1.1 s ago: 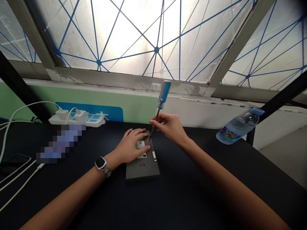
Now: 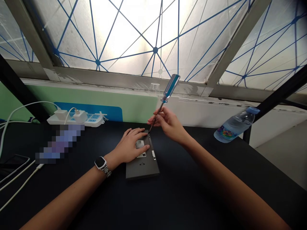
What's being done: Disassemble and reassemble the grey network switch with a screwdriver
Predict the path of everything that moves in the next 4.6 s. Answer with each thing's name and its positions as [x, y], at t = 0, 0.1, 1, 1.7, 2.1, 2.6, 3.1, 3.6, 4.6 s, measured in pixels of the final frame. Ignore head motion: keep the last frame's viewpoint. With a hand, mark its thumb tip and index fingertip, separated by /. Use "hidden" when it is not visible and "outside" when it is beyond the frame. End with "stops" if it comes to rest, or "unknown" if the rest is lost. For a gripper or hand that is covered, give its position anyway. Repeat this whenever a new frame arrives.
blue-handled screwdriver: [163, 103] [168, 103] [177, 138] [178, 138] [179, 138] [180, 138] [178, 138] [178, 139] [188, 174]
grey network switch body with circuit board: [142, 154] [142, 154] [144, 154] [144, 154] [144, 154] [144, 154] [144, 154] [144, 154] [149, 154]
small screw: hidden hidden [151, 142] [151, 142] [151, 143] [138, 135] hidden hidden hidden
left hand: [149, 146]/[148, 136] [148, 145]/[148, 136] [148, 145]/[149, 146] [148, 144]/[150, 144] [148, 144]/[150, 144] [136, 136]/[137, 138] [118, 141]/[119, 144] [143, 146]/[137, 131] [145, 145]/[132, 131]
right hand: [155, 115]/[155, 116] [157, 113]/[159, 115] [171, 135]/[175, 139] [171, 135]/[175, 140] [171, 135]/[176, 139] [173, 135]/[177, 139] [171, 136]/[174, 139] [172, 135]/[175, 141] [158, 151]/[159, 145]

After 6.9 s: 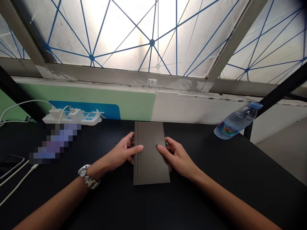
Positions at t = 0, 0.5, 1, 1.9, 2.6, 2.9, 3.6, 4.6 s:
blue-handled screwdriver: [185, 173] [185, 173] [185, 173] [185, 173] [185, 173] [185, 173] [169, 132] [154, 107]
grey network switch body with circuit board: [150, 154] [144, 153] [147, 155] [148, 161] stops
grey metal switch cover: [152, 153] [156, 148] [169, 142] [133, 116] [139, 125] stops
left hand: [145, 144]/[144, 134] [143, 138]/[140, 132] [142, 141]/[137, 138] [137, 151]/[137, 136] stops
right hand: [158, 145]/[158, 147] [164, 138]/[163, 144] [175, 128]/[174, 133] [142, 122]/[135, 121] [145, 130]/[139, 128] [157, 127]/[155, 124] [158, 121]/[161, 119] [150, 105]/[157, 95]

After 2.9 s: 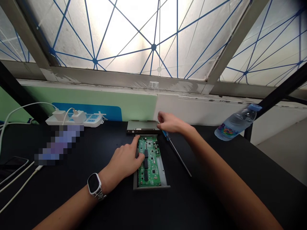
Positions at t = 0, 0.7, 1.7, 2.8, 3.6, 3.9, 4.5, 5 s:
blue-handled screwdriver: [173, 147] [172, 134] [159, 109] [161, 110] [160, 110] [158, 110] stops
right hand: [159, 129]/[157, 125] [160, 123]/[162, 121] [153, 107]/[160, 98] [157, 111]/[157, 111] [156, 108]/[153, 108] [152, 107]/[161, 107] [151, 109]/[155, 112] [151, 107]/[159, 109]

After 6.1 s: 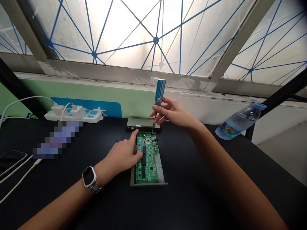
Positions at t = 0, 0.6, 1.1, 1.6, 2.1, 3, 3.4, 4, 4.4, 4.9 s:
right hand: [151, 107]/[154, 108] [150, 115]/[155, 115] [152, 115]/[153, 117] [153, 119]/[154, 121] [149, 120]/[154, 122] [152, 119]/[155, 123] [154, 120]/[152, 121] [155, 120]/[153, 123] [150, 120]/[157, 125] [153, 121]/[155, 126]

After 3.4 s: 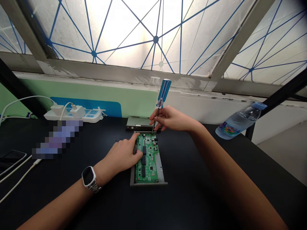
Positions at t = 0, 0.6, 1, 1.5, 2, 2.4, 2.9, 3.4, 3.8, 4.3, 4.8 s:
blue-handled screwdriver: [159, 106] [159, 106] [159, 106] [160, 106] [157, 106] [151, 105] [158, 106] stops

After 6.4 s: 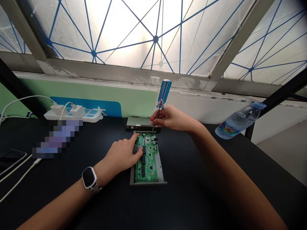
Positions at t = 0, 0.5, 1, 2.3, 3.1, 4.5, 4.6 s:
blue-handled screwdriver: [160, 106] [156, 107] [158, 106] [160, 105] [160, 106] [172, 138] [172, 139]
left hand: [141, 146]/[138, 135] [141, 147]/[138, 135] [141, 147]/[138, 135] [142, 147]/[139, 136] [142, 146]/[139, 136] [140, 147]/[141, 146] [139, 146]/[141, 146]
right hand: [155, 123]/[152, 123] [150, 123]/[153, 122] [152, 122]/[151, 121] [156, 104]/[154, 105] [152, 119]/[154, 121] [168, 135]/[169, 136] [168, 135]/[169, 137]

